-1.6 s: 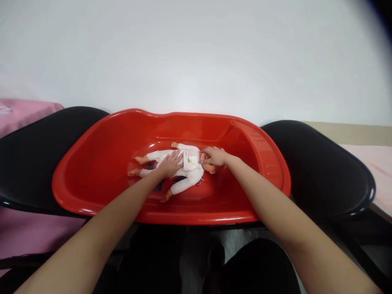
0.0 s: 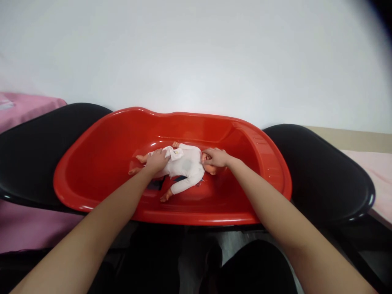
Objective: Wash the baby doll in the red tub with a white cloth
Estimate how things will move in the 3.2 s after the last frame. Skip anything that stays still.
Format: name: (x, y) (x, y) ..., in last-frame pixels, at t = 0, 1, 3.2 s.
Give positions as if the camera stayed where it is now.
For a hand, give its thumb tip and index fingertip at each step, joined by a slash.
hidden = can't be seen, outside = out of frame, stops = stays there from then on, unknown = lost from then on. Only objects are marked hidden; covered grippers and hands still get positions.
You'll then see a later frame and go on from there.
white cloth with yellow print: (172, 154) (187, 162) (186, 166)
left hand: (170, 155)/(168, 152) (185, 158)/(185, 149) (183, 170)/(181, 153)
right hand: (202, 162)/(202, 155) (208, 172)/(202, 157) (207, 170)/(202, 156)

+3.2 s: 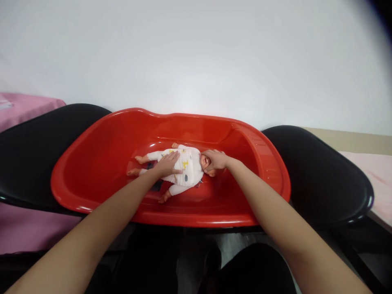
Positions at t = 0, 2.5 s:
white cloth with yellow print: (184, 167) (163, 158)
left hand: (181, 171)/(179, 154) (169, 158)/(169, 153)

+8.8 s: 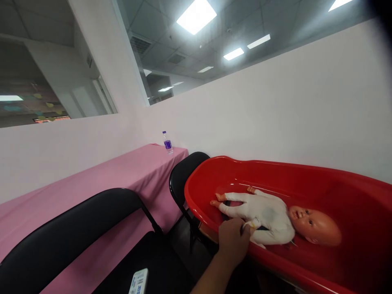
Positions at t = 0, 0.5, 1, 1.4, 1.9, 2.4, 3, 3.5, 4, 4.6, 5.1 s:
white cloth with yellow print: (251, 225) (253, 226) (248, 219) (271, 239) (262, 234) (256, 233) (261, 242) (264, 244) (265, 243) (267, 243) (267, 245)
left hand: (247, 226)/(246, 233) (249, 224)/(246, 231) (246, 220)/(247, 227) (264, 242)/(267, 249) (266, 251)/(274, 250) (258, 247)/(264, 248) (262, 257)/(267, 269) (268, 264)/(272, 276) (271, 258)/(276, 262) (286, 278)/(286, 268) (282, 270)/(289, 273)

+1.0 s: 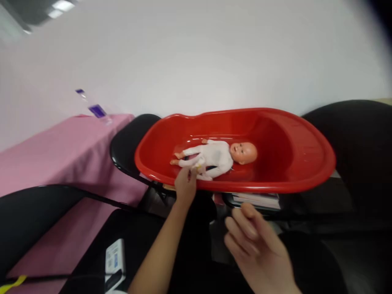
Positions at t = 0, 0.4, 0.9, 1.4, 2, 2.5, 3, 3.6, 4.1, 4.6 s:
white cloth with yellow print: (198, 167) (212, 175) (205, 174) (201, 176) (206, 180) (208, 181) stops
left hand: (196, 168)/(198, 173) (207, 180)/(210, 184) (209, 186)/(213, 183) (202, 185)/(207, 184) (207, 191)/(210, 198) (210, 194)/(213, 201) (212, 189)/(215, 190) (221, 197)/(221, 192) (219, 194)/(223, 194) (219, 194)/(228, 189)

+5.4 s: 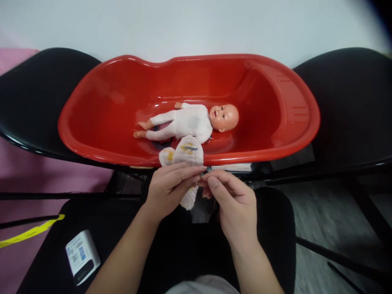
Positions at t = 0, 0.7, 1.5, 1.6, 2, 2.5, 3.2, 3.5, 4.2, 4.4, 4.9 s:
left hand: (199, 178)/(210, 169) (203, 182)/(203, 178) (197, 177)/(193, 176) (198, 177)/(193, 176) (197, 173)/(192, 172) (189, 172)/(186, 173) (194, 172)/(191, 173) (195, 171)/(190, 172) (195, 169)/(202, 164) (195, 169)/(201, 164) (196, 172)/(200, 168)
right hand: (210, 178)/(203, 180) (207, 175)/(204, 182) (203, 172)/(198, 176) (203, 172)/(198, 177) (204, 171)/(198, 173) (197, 168)/(192, 173) (200, 166)/(196, 171) (199, 170)/(196, 171) (204, 166)/(199, 169) (203, 168)/(198, 170) (200, 174)/(197, 173)

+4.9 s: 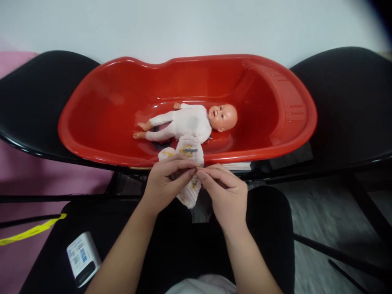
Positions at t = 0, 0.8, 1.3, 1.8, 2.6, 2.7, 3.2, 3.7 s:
white cloth with yellow print: (186, 163) (186, 163) (186, 166) (188, 168) (196, 176) (206, 177) (268, 194) (253, 195)
left hand: (196, 172)/(200, 168) (191, 168)/(196, 166) (190, 170)/(200, 161) (191, 168)/(193, 168) (185, 166)/(184, 165) (179, 163)/(181, 159) (183, 167)/(185, 165) (179, 167)/(186, 161)
right hand: (199, 174)/(196, 173) (200, 187)/(194, 168) (202, 180)/(198, 168) (205, 176)/(201, 171) (205, 183)/(196, 177) (230, 184)/(212, 175) (282, 206)/(254, 179) (273, 200)/(242, 188)

